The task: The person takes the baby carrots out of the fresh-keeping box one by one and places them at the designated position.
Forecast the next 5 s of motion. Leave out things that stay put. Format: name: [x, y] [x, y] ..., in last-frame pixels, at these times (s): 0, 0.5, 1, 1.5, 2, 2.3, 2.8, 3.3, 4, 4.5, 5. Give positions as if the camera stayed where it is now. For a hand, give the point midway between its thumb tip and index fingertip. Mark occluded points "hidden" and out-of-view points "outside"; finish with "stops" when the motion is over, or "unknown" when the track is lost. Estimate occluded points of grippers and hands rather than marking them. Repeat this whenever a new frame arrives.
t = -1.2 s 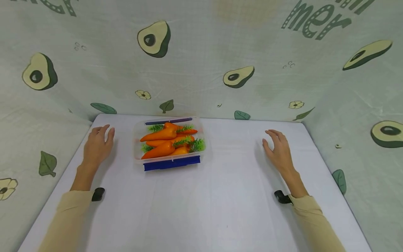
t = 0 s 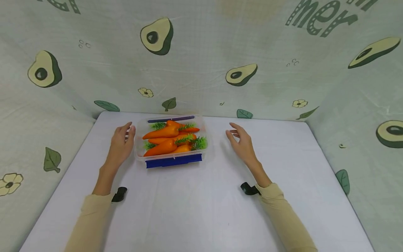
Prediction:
clear plastic box with blue clips: [173, 141] [173, 141] [173, 141] [173, 141] [178, 142] [182, 144] [188, 148] [196, 153] [198, 157] stops
left hand: [130, 125] [134, 129] [135, 131] [136, 131] [141, 132] [146, 133] [154, 135] [161, 139] [165, 143] stops
right hand: [230, 128] [214, 129] [206, 131] [207, 131] [213, 135] [217, 137] [224, 142] [233, 149] [238, 154] [231, 140] [209, 137]

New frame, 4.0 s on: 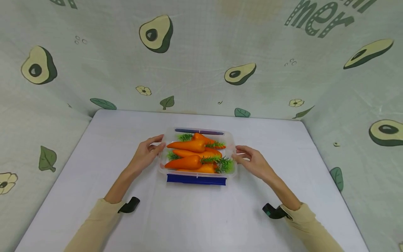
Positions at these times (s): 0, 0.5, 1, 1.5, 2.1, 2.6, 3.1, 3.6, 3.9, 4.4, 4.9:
orange carrot with green top: [190, 146] [190, 146] [190, 146] [190, 146] [188, 143] [194, 142] [210, 136] [233, 126] [242, 127] [247, 134] [247, 138]
right hand: [236, 153] [230, 138] [208, 136] [196, 141] [191, 147] [201, 145] [219, 140] [241, 132] [250, 132] [254, 137] [254, 140]

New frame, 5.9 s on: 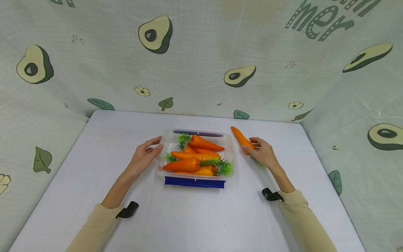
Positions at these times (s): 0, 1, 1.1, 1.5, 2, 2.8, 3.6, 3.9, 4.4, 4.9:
orange carrot with green top: [205, 143] [205, 143] [205, 143] [205, 143] [203, 143] [210, 138] [236, 125] [246, 128] [260, 134] [261, 141]
right hand: [249, 144] [218, 137] [215, 137] [204, 141] [201, 144] [205, 139] [237, 119] [249, 120] [263, 127] [265, 134]

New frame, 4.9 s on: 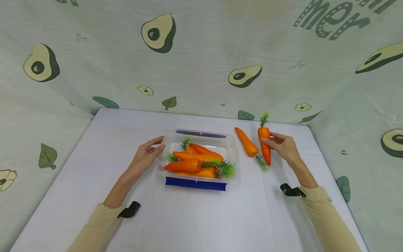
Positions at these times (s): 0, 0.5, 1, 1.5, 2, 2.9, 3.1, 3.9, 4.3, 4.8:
orange carrot with green top: [195, 157] [195, 157] [195, 157] [195, 157] [195, 157] [195, 157] [195, 157] [196, 158] [199, 151] [214, 135]
right hand: [270, 137] [263, 140] [264, 142] [270, 142] [262, 138] [225, 144] [217, 149] [208, 161] [211, 155] [226, 142]

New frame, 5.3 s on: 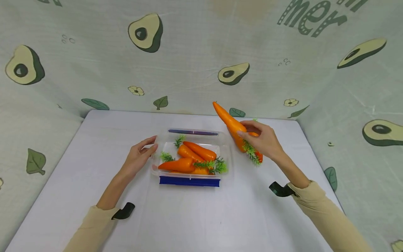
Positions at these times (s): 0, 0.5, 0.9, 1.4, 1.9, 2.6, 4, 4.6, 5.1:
orange carrot with green top: [232, 123] [254, 123] [267, 129] [269, 138] [266, 140] stops
right hand: [241, 129] [263, 131] [276, 137] [279, 145] [276, 147] [274, 141] [215, 144] [204, 152] [206, 155]

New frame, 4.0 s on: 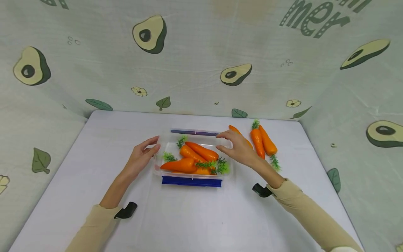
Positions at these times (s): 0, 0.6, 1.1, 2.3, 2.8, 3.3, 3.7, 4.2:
orange carrot with green top: [203, 151] [203, 151] [203, 151] [218, 127] [243, 124] [265, 127] [276, 132] [280, 139]
right hand: [217, 144] [206, 152] [208, 156] [224, 134] [249, 131] [270, 133] [282, 136] [287, 142]

